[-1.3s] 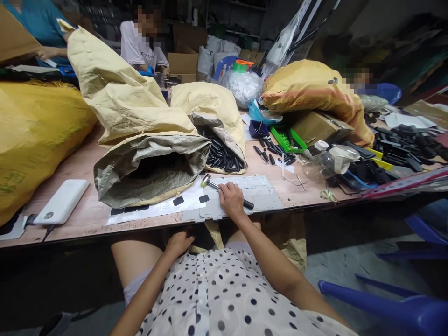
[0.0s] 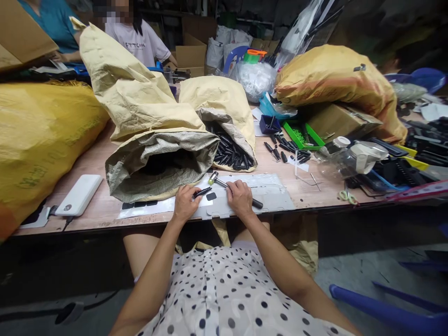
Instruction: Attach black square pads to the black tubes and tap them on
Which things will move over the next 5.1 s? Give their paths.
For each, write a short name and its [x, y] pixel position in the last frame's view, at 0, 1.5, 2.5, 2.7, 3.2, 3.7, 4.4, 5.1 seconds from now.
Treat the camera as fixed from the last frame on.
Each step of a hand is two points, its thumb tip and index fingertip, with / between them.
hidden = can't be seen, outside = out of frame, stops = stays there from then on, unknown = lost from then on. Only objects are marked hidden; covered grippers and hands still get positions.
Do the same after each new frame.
small mallet with yellow head and black grip: [233, 190] [224, 202] [234, 189] [234, 189] [233, 189] [233, 189] [226, 198] [221, 201]
black tube: [202, 192] [201, 193] [210, 236] hidden hidden hidden hidden hidden
black tube: hidden hidden hidden hidden hidden [179, 171] [201, 190] [202, 191]
left hand: [198, 195]/[201, 192] [200, 195]/[202, 189] [205, 233]/[211, 235] [197, 232]/[199, 233] [183, 173]/[185, 171] [182, 173]/[184, 168] [201, 193]/[202, 190] [201, 194]/[200, 184]
right hand: [227, 188]/[225, 185] [221, 199]/[213, 193] [228, 186]/[226, 184] [227, 186]/[226, 184] [227, 186]/[226, 185] [227, 186]/[226, 185] [223, 195]/[218, 193] [217, 199]/[212, 196]

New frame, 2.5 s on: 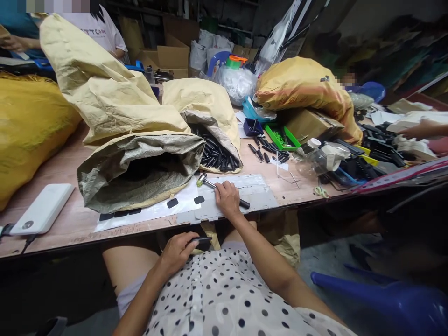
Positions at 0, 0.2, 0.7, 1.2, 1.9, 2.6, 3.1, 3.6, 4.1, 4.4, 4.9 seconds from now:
small mallet with yellow head and black grip: [222, 191] [222, 191] [221, 191] [221, 191] [214, 201] [209, 205] [222, 188] stops
black tube: hidden hidden hidden [165, 175] [189, 195] [190, 195] [191, 196] [200, 244] hidden hidden hidden
left hand: [194, 239]/[200, 239] [186, 238]/[188, 239] [169, 178]/[171, 176] [168, 178]/[170, 173] [188, 197]/[190, 194] [188, 198]/[188, 188] [190, 198]/[191, 196] [200, 244]/[201, 246] [187, 235]/[188, 242] [202, 245]/[200, 251] [151, 171]/[147, 171]
right hand: [216, 189]/[214, 187] [215, 189]/[213, 187] [215, 189]/[214, 187] [214, 189]/[214, 188] [211, 198]/[206, 196] [205, 202]/[200, 200] [215, 184]/[213, 183] stops

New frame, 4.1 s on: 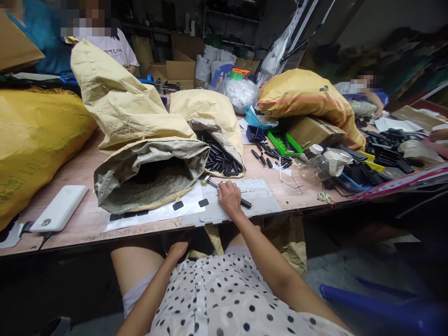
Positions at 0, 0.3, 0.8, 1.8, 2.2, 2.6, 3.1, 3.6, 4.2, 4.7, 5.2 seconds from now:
small mallet with yellow head and black grip: [225, 191] [226, 191] [224, 191] [218, 204] [218, 210] [214, 210] [224, 195] [222, 197] [222, 192] stops
black tube: hidden hidden hidden [193, 201] [192, 203] [192, 202] [194, 203] [191, 207] [193, 211] hidden hidden
left hand: [191, 239]/[192, 247] [206, 249]/[204, 255] [158, 175]/[155, 174] [191, 204]/[191, 201] [191, 205]/[192, 201] [191, 205]/[191, 202] [191, 207]/[191, 205] [189, 209]/[190, 208] [194, 217]/[193, 215] unknown
right hand: [219, 188]/[218, 187] [218, 188]/[217, 187] [218, 188]/[217, 187] [214, 202]/[209, 197] [211, 207]/[207, 203] [208, 207]/[203, 203] [216, 191]/[215, 190] stops

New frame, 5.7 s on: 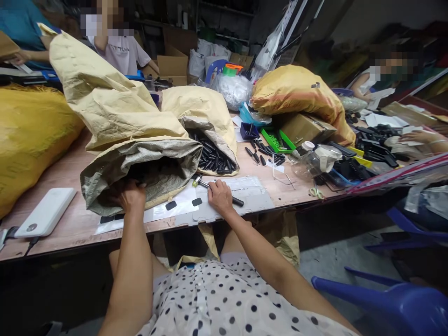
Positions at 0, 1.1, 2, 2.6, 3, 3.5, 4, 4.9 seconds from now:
small mallet with yellow head and black grip: [217, 191] [212, 206] [209, 203] [215, 193] [215, 193] [215, 193] [213, 193] [215, 196]
black tube: hidden [187, 199] [185, 201] [183, 200] [193, 242] hidden hidden hidden
right hand: [209, 188]/[208, 187] [208, 205]/[201, 199] [204, 201]/[198, 195] [206, 190]/[205, 189] stops

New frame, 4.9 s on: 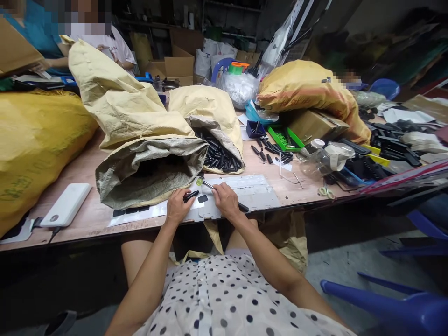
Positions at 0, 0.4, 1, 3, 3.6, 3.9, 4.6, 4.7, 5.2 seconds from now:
small mallet with yellow head and black grip: [221, 194] [217, 202] [215, 197] [220, 188] [221, 188] [222, 192] [212, 205] [213, 204] [221, 188]
left hand: [191, 196]/[191, 193] [192, 196]/[193, 194] [193, 198]/[194, 195] [154, 172]/[154, 170] [191, 198]/[192, 194] stops
right hand: [212, 190]/[210, 188] [212, 198]/[207, 195] [210, 194]/[204, 192] [212, 186]/[211, 185] [212, 185]/[211, 183] [214, 188]/[210, 186] [205, 201]/[200, 200] [206, 200]/[201, 199] [211, 184]/[209, 184]

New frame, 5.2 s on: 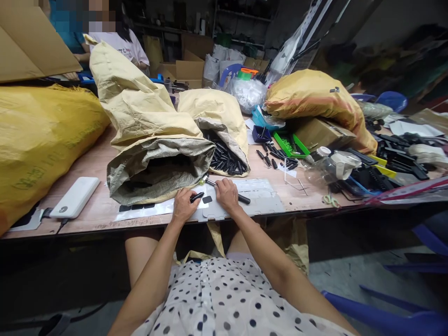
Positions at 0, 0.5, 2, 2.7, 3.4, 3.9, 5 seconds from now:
small mallet with yellow head and black grip: [225, 190] [222, 190] [222, 190] [223, 192] [215, 203] [222, 191] [220, 190]
black tube: [196, 196] [205, 235] hidden hidden hidden hidden hidden
left hand: [196, 198]/[197, 197] [206, 235]/[207, 233] unknown
right hand: [215, 186]/[214, 185] [214, 186]/[214, 185] [214, 186]/[213, 185] [217, 187]/[214, 186] [211, 200]/[206, 198] [212, 187]/[211, 186] [211, 187]/[211, 186]

